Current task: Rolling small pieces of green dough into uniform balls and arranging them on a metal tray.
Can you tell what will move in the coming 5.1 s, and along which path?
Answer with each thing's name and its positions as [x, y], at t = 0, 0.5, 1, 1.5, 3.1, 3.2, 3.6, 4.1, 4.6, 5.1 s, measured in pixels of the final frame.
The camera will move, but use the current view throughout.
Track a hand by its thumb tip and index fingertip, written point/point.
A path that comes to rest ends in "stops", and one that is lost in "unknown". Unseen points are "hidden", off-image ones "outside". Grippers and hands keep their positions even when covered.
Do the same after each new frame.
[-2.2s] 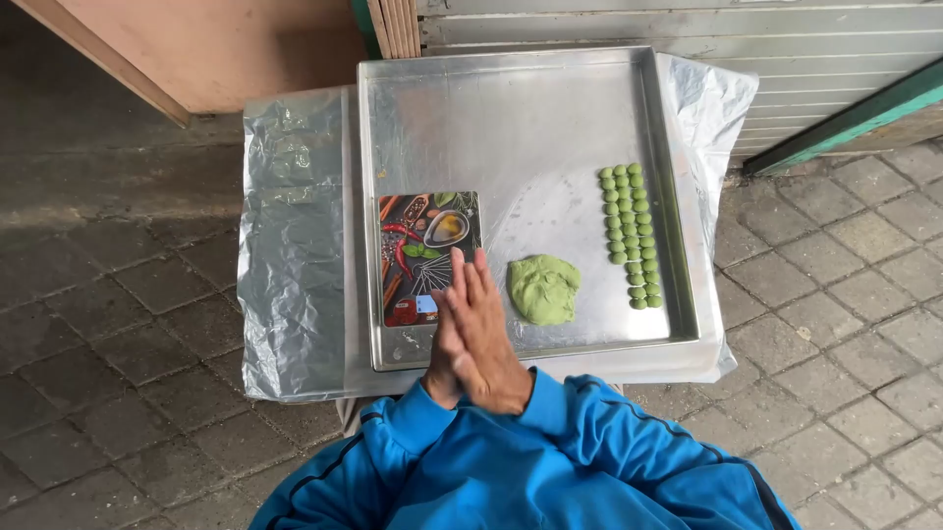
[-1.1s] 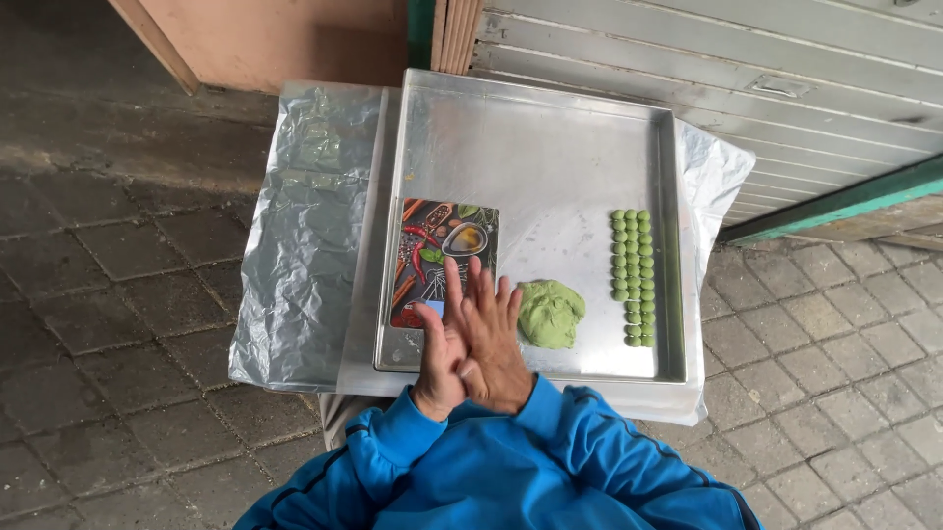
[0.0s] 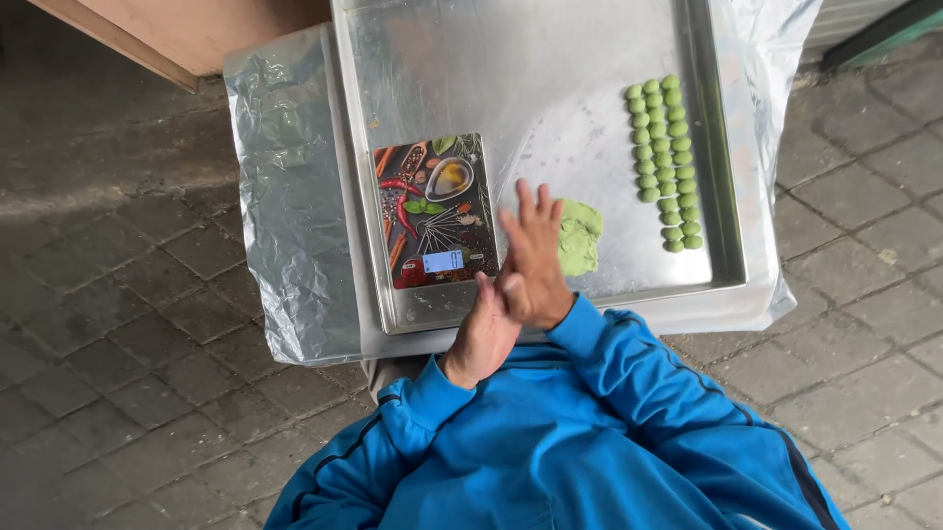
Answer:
left hand: [473, 283]/[514, 245] [503, 280]/[515, 237] [440, 251]/[454, 205] [391, 251]/[464, 204] [457, 275]/[484, 227] [435, 266]/[475, 212] [428, 258]/[467, 204] [424, 289]/[432, 220] [397, 268]/[425, 204] [398, 268]/[431, 208]
right hand: [508, 283]/[497, 205] [517, 334]/[498, 251] [470, 372]/[446, 245] [441, 333]/[423, 235] [463, 321]/[446, 247] [471, 297]/[459, 225] [470, 346]/[433, 261] [433, 352]/[407, 277] [417, 353]/[395, 274] [459, 300]/[446, 235]

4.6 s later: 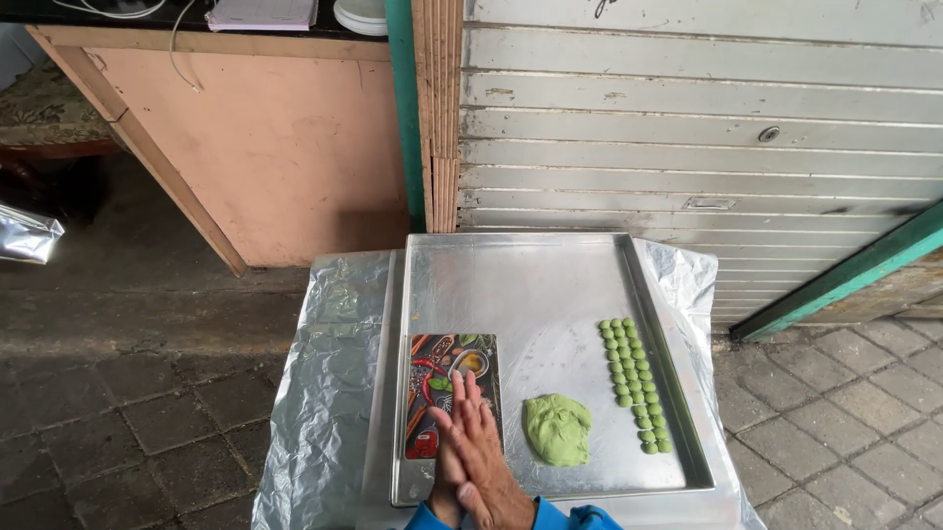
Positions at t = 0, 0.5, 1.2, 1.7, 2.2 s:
left hand: [435, 418]/[458, 374] [440, 415]/[466, 376] [458, 406]/[482, 372] [456, 409]/[487, 374] [458, 416]/[495, 380]
right hand: [460, 483]/[446, 412] [488, 450]/[481, 394] [508, 456]/[498, 395] [500, 440]/[492, 383] [495, 435]/[480, 376]

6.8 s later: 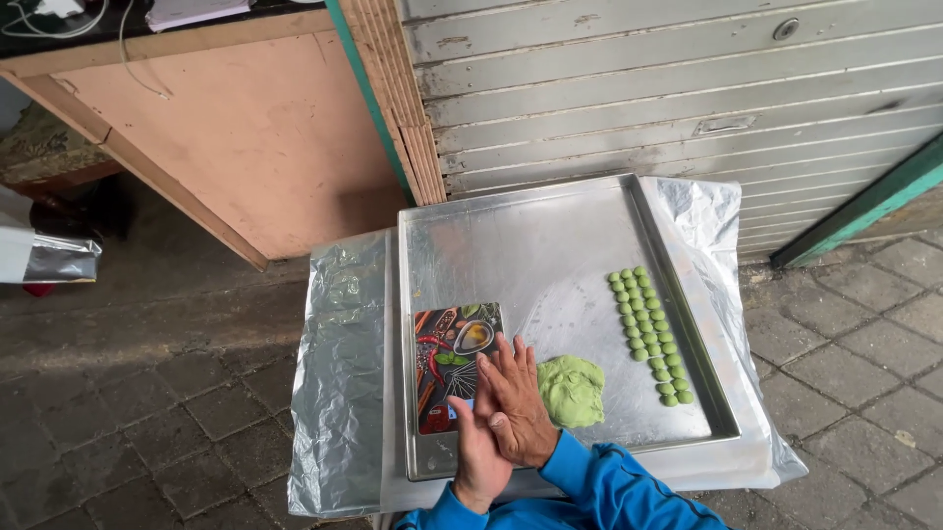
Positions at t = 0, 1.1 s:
right hand: [484, 422]/[483, 364] [462, 423]/[452, 365]

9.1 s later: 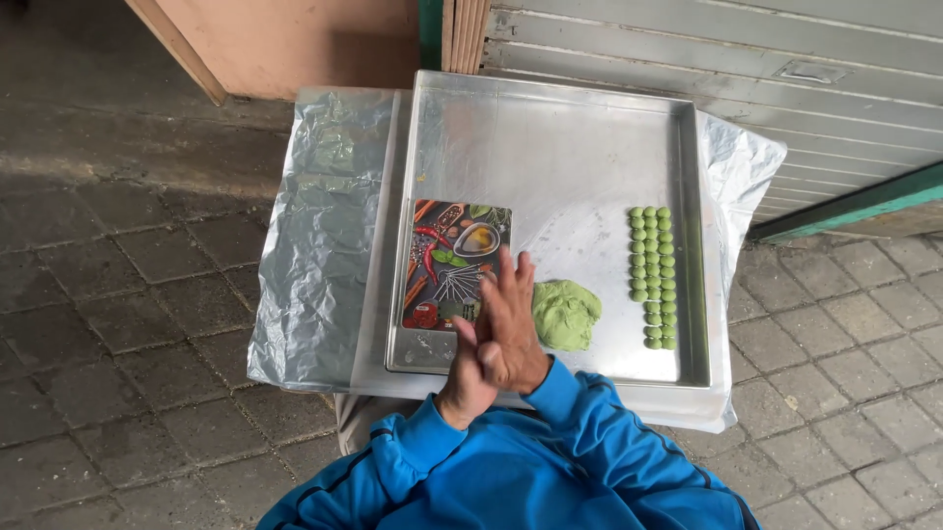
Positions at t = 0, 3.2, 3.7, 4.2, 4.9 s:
left hand: [455, 326]/[498, 285] [430, 308]/[479, 258] [454, 310]/[499, 268] [472, 307]/[526, 284] [434, 289]/[494, 265]
right hand: [486, 361]/[477, 283] [486, 348]/[478, 280] [499, 342]/[497, 269] [506, 355]/[500, 276] [480, 355]/[486, 318]

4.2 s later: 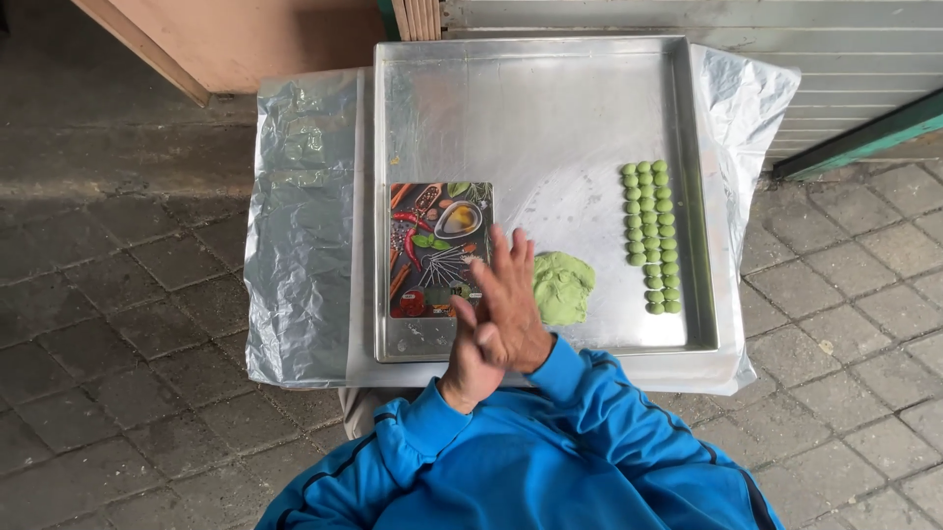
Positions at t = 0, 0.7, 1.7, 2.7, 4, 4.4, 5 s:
small green dough ball: hidden [471, 318] [489, 302] [513, 312] [639, 280] stops
left hand: [449, 295]/[507, 264] [410, 280]/[473, 247] [485, 301]/[485, 288] [500, 310]/[502, 298] [502, 317]/[510, 310] stops
right hand: [482, 345]/[468, 263] [466, 342]/[469, 304] [486, 316]/[492, 301] [510, 320]/[517, 304] [641, 290]/[651, 283] [653, 299]/[642, 286] [660, 301]/[644, 289]

